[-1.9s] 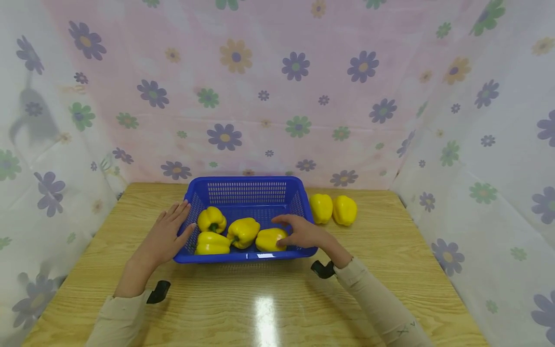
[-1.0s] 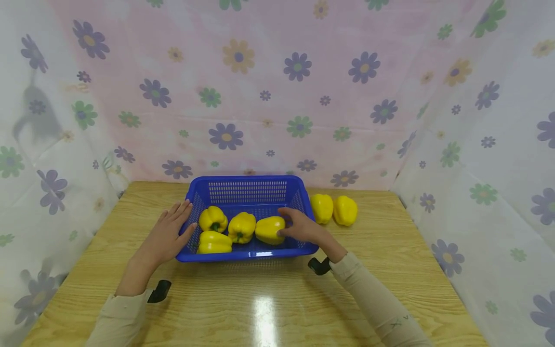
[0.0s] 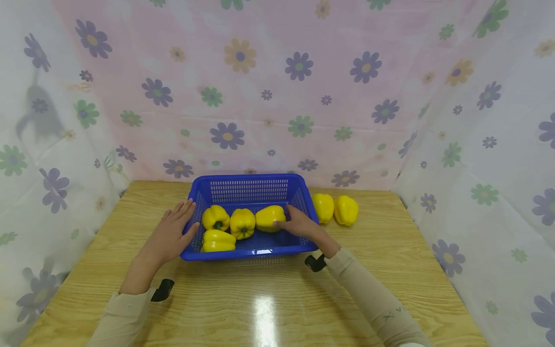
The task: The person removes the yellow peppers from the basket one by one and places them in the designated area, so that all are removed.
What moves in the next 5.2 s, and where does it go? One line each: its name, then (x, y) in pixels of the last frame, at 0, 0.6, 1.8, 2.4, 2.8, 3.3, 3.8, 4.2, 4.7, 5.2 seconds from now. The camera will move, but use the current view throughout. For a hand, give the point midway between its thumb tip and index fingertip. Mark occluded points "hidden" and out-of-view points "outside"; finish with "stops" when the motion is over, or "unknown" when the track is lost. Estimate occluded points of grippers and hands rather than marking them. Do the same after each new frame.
right hand: (286, 214) (287, 210) (279, 213) (278, 211) (277, 208) (276, 207) (274, 211) (273, 210) (274, 208) (278, 203)

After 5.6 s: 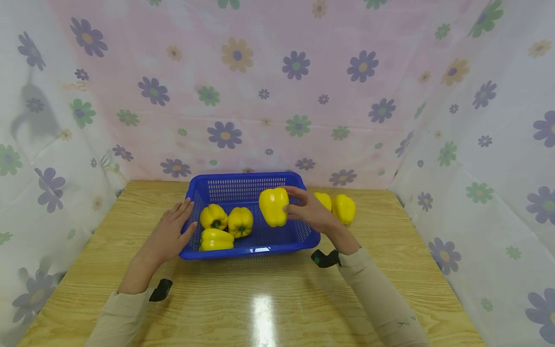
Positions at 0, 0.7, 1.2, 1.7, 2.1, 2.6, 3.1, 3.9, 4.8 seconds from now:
yellow bell pepper: (274, 206) (301, 206) (319, 208) (340, 209) (349, 210) (366, 207) (370, 209) (368, 209) (365, 209)
right hand: (286, 198) (313, 199) (332, 202) (353, 206) (364, 207) (380, 204) stops

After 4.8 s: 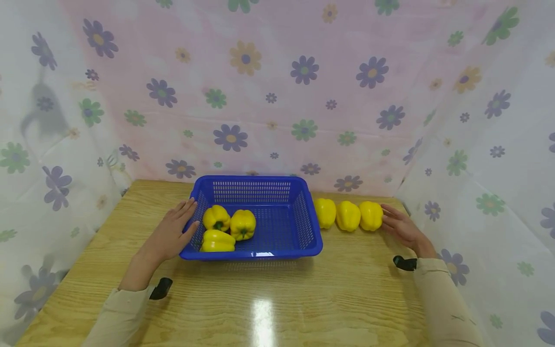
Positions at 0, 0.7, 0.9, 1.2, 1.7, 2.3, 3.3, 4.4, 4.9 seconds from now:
right hand: (389, 210) (382, 197) (371, 200) (353, 207) (330, 209) (290, 203) (245, 220) (253, 221) (259, 222)

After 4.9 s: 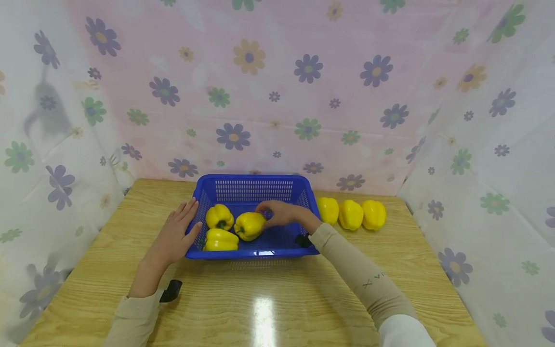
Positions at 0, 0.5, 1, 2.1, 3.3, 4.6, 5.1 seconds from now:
yellow bell pepper: (250, 226) (250, 227) (248, 228) (248, 227) (255, 198) (315, 183) (340, 203)
right hand: (263, 221) (255, 220) (258, 224) (256, 225) (265, 195) (327, 181) (352, 201)

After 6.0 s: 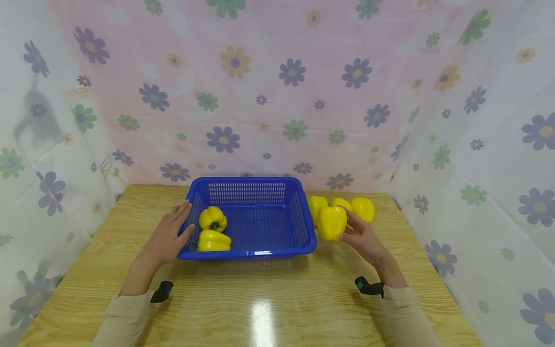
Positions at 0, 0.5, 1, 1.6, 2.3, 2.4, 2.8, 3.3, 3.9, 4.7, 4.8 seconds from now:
yellow bell pepper: (332, 223) (329, 228) (327, 237) (328, 239) (326, 240) (326, 241) (325, 241) (322, 236) stops
right hand: (343, 221) (341, 228) (339, 237) stops

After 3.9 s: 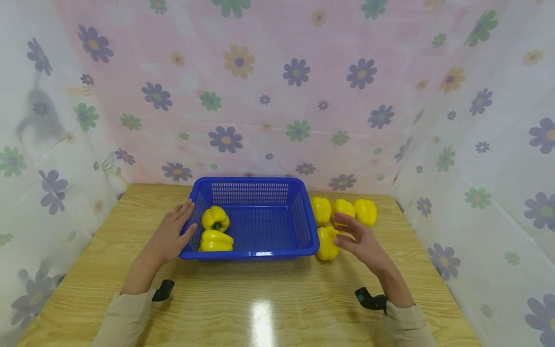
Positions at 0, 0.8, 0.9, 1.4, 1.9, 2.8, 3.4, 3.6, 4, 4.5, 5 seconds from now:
yellow bell pepper: (216, 220) (216, 220) (216, 220) (216, 220) (216, 220) (218, 218) (225, 218) (226, 220) (228, 220) stops
right hand: (339, 227) (290, 204) (283, 201) (250, 202) (233, 209) (223, 209) (236, 214) (238, 214) (234, 213) stops

